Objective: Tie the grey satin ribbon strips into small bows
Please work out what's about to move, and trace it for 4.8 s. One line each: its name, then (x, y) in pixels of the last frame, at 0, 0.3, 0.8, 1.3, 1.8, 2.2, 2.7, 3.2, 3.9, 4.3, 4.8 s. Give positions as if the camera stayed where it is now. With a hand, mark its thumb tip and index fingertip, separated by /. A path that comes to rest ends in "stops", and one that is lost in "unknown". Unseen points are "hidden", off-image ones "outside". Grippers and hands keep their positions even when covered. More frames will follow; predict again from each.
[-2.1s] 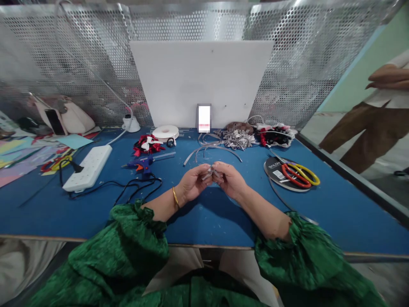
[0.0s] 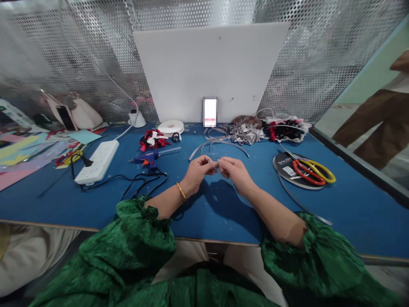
left hand: (219, 163)/(213, 166) (220, 164)/(212, 165) (217, 157)/(214, 167) (215, 155)/(209, 166) (223, 167)/(210, 171) (223, 172)/(209, 170) (219, 161)/(210, 170) (217, 158)/(211, 168) (220, 162)/(216, 162) (218, 162)/(214, 162) (216, 158)/(215, 162)
right hand: (218, 160)/(224, 172) (220, 159)/(226, 170) (222, 155)/(232, 168) (221, 154)/(223, 166) (216, 163)/(225, 170) (217, 163)/(226, 171) (219, 157)/(228, 167) (219, 158)/(230, 169) (221, 155)/(224, 162) (226, 150)/(227, 158) (223, 154)/(226, 160)

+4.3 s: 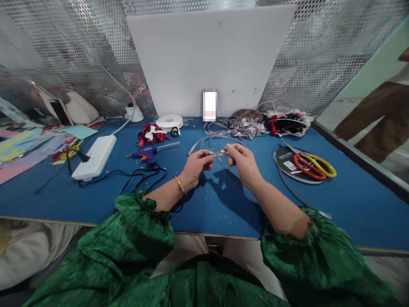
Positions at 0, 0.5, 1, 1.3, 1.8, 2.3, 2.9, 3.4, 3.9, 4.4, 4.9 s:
small grey satin ribbon bow: (219, 154) (219, 155) (216, 155) (215, 156) (215, 158) (220, 159) (218, 156) (215, 153) (217, 155) (216, 159) (216, 165)
left hand: (217, 156)/(213, 157) (216, 152)/(214, 156) (219, 157)/(216, 157) (222, 160)/(218, 163) (221, 164)/(218, 169) (218, 167)/(217, 169) (218, 164)/(219, 168) (217, 157)/(216, 161) (214, 153)/(213, 152) (212, 154)/(208, 160) (216, 153)/(211, 165)
right hand: (226, 145)/(227, 152) (223, 149)/(225, 155) (220, 155)/(218, 158) (219, 156)/(218, 158) (218, 158)/(218, 161) (215, 158)/(221, 163) (216, 157)/(219, 161) (219, 153)/(222, 153) (221, 156)/(225, 156) (223, 153)/(228, 161) (217, 156)/(224, 165)

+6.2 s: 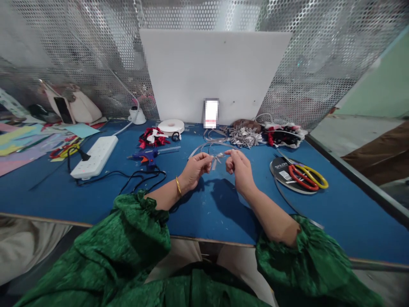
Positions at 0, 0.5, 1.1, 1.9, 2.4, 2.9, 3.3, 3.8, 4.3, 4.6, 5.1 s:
small grey satin ribbon bow: (217, 158) (217, 163) (213, 170) (212, 172) (212, 172) (216, 170) hidden hidden hidden hidden hidden
grey satin ribbon strip: (217, 143) (217, 143) (217, 143) (217, 143) (217, 143) (217, 143) (212, 144) (228, 149) (230, 156) (234, 157) (222, 172)
left hand: (215, 158)/(210, 162) (214, 159)/(211, 164) (213, 157)/(212, 164) (215, 166)/(212, 170) (215, 166)/(212, 170) (216, 169)/(214, 171) (215, 170)/(213, 173) (219, 170)/(217, 173) (216, 159)/(221, 169) (221, 166)/(223, 168) (209, 151)/(207, 142)
right hand: (231, 150)/(227, 156) (222, 156)/(222, 161) (217, 168)/(220, 172) (210, 180)/(209, 175) (212, 180)/(211, 175) (214, 174)/(213, 174) (203, 148)/(201, 149) (225, 152)/(223, 152) (227, 158)/(223, 157) (228, 157)/(223, 157) (217, 166)/(219, 159)

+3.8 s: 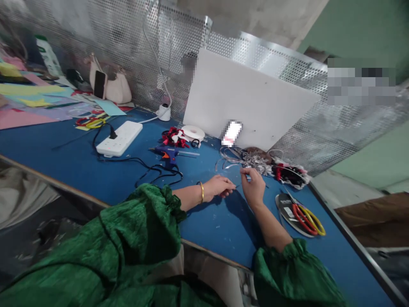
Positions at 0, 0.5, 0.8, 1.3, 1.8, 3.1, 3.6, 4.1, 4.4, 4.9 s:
grey satin ribbon strip: (245, 171) (249, 177) (252, 179) (239, 190) (232, 196) (238, 184) (238, 185) (238, 185) (239, 186) (238, 180)
left hand: (236, 187)/(234, 189) (240, 176)/(239, 187) (244, 184)/(242, 186) (235, 167)/(232, 158) (235, 171)/(232, 160) (239, 193)/(245, 183) (242, 196)/(244, 187) (244, 193)/(246, 187) (245, 193)/(247, 187) (244, 185)/(247, 176)
right hand: (244, 172)/(241, 172) (247, 178)/(242, 176) (247, 178)/(241, 177) (238, 183)/(240, 178) (236, 187)/(232, 185) (240, 181)/(244, 185) (239, 182)/(245, 187) (243, 182)/(242, 171) (247, 180)/(239, 179) (242, 180)/(237, 181)

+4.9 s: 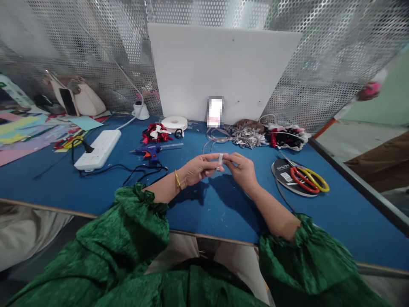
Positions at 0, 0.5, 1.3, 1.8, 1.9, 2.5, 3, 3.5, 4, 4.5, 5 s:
grey satin ribbon strip: (220, 160) (215, 161) (214, 159) (220, 160) (221, 160) (215, 165) (214, 166) (213, 165) (218, 167) (221, 163) (221, 162)
left hand: (222, 165)/(228, 155) (216, 155)/(216, 147) (219, 159)/(218, 151) (219, 166)/(223, 155) (221, 167)/(223, 154) (220, 174)/(226, 160) (219, 174)/(226, 161) (220, 172)/(226, 159) (222, 177)/(230, 165) (224, 169)/(227, 156) (222, 167)/(223, 155)
right hand: (224, 160)/(221, 162) (219, 164)/(214, 163) (217, 166)/(215, 168) (220, 163)/(222, 166) (221, 163)/(222, 166) (219, 164)/(217, 166) (219, 164)/(216, 166) (217, 164)/(215, 167) (221, 169)/(217, 158) (223, 159)/(219, 163) (225, 160)/(227, 166)

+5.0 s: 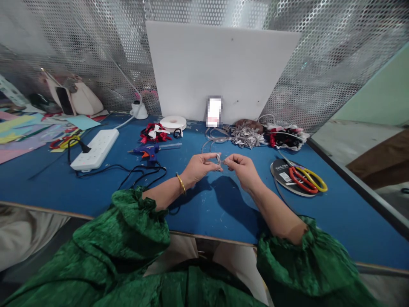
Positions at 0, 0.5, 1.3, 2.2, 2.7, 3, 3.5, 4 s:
grey satin ribbon strip: (220, 162) (217, 162) (218, 163) (221, 161) (220, 161) (218, 162) (218, 163) (214, 168)
left hand: (221, 167)/(222, 154) (219, 167)/(222, 157) (218, 167)/(222, 155) (223, 167)/(224, 155) (221, 164)/(222, 154) (219, 168)/(224, 159) (221, 165)/(223, 163) (217, 158)/(221, 168)
right hand: (224, 160)/(226, 165) (221, 162)/(221, 170) (221, 161)/(216, 166) (222, 158)/(222, 166) (223, 163)/(226, 171) (220, 164)/(223, 172) (223, 159)/(225, 164) (217, 165)/(219, 166)

